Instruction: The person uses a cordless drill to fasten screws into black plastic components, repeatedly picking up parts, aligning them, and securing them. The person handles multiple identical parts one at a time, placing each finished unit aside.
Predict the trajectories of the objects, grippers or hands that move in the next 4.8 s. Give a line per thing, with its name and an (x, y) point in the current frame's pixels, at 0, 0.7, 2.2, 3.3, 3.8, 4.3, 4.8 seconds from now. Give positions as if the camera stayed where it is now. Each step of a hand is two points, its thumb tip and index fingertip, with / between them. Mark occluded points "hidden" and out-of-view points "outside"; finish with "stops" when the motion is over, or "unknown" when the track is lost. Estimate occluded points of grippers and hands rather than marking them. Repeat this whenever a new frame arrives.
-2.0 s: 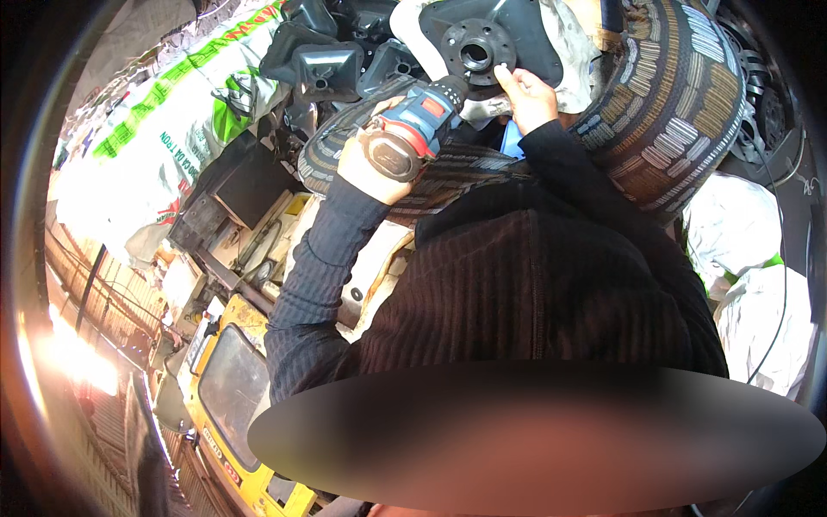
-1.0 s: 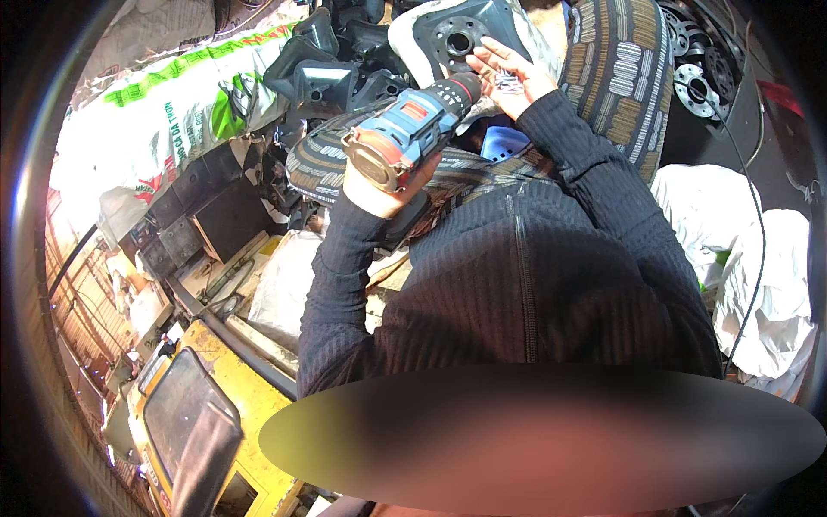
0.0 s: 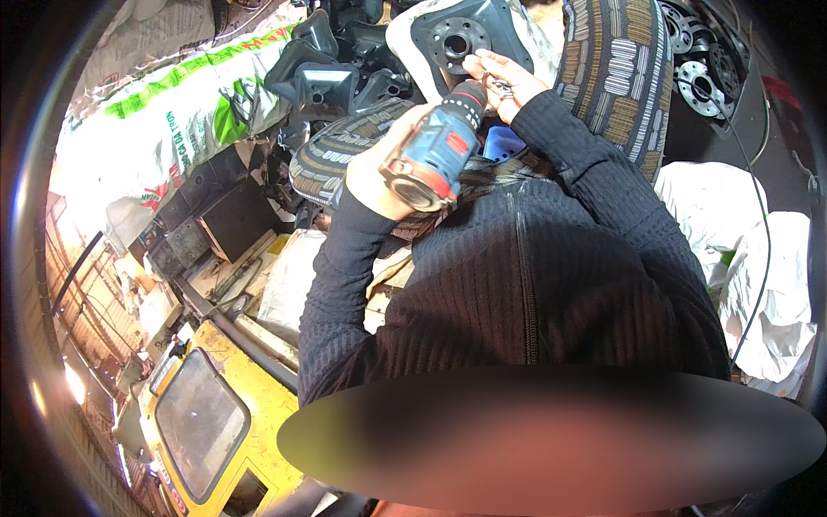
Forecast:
blue and red cordless drill: (437, 149) (390, 71) (433, 202) hidden hidden (428, 198) (428, 198)
black plastic horn with round flange: (460, 39) (463, 49) outside outside stops
handful of small silver screws: (501, 89) hidden hidden hidden outside outside outside
left hand: (454, 180)/(429, 108) (407, 100)/(395, 65) (437, 222)/(422, 176) (329, 3)/(312, 9) (262, 10)/(248, 8) (288, 164)/(284, 168) (444, 95)/(473, 71)
right hand: (488, 59)/(478, 53) (479, 61)/(484, 64) outside outside outside outside outside

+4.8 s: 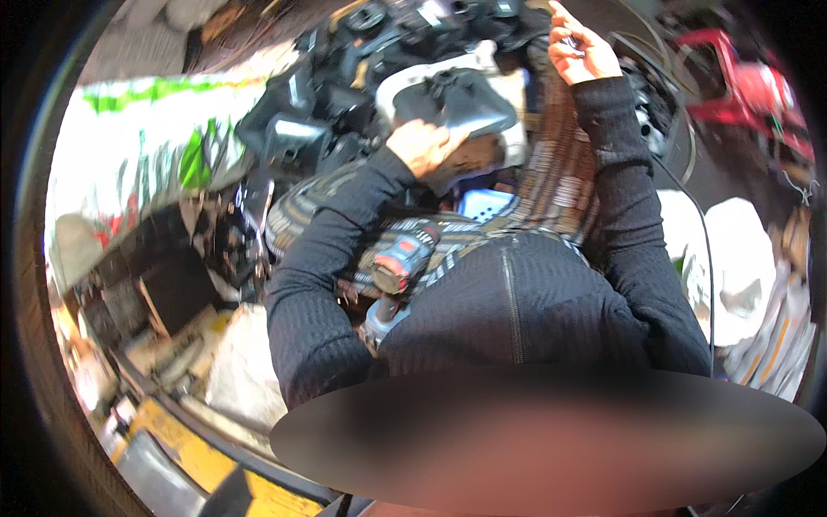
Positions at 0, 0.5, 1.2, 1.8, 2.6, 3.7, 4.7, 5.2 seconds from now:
blue and red cordless drill: (402, 262) (402, 262) (437, 258) (421, 255) (388, 196) (397, 200) (366, 148) (360, 129)
black square plastic horn: (452, 103) (451, 123) stops
dark round flange with holes: hidden (619, 90) (616, 40) (450, 116) (447, 117) (447, 117) (440, 124) (437, 123)
handful of small silver screws: (572, 44) hidden hidden hidden (492, 123) (479, 138) hidden hidden
left hand: (438, 152)/(467, 131) (409, 160)/(405, 144) (426, 299)/(419, 257) (438, 278)/(407, 236) (430, 228)/(416, 213) (433, 225)/(421, 200) (400, 172)/(375, 142) (397, 154)/(381, 138)
right hand: (574, 24)/(553, 5) (619, 89)/(625, 83) (645, 60)/(638, 47) (464, 113)/(473, 116) (487, 102)/(460, 100) (471, 115)/(454, 116) (450, 106)/(454, 114) (445, 102)/(451, 112)

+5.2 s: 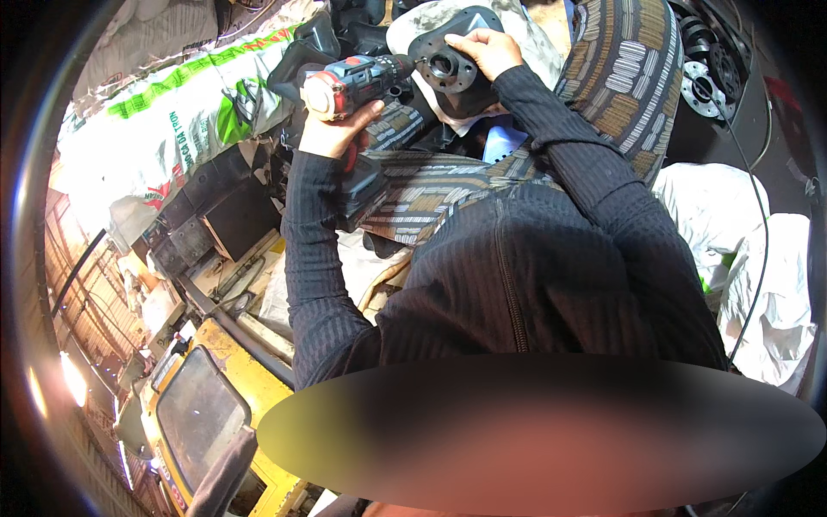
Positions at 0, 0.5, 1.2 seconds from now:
blue and red cordless drill: (351, 85) (355, 83) (375, 83)
left hand: (381, 110)/(370, 93) (383, 106)/(372, 89) (385, 104)/(390, 85)

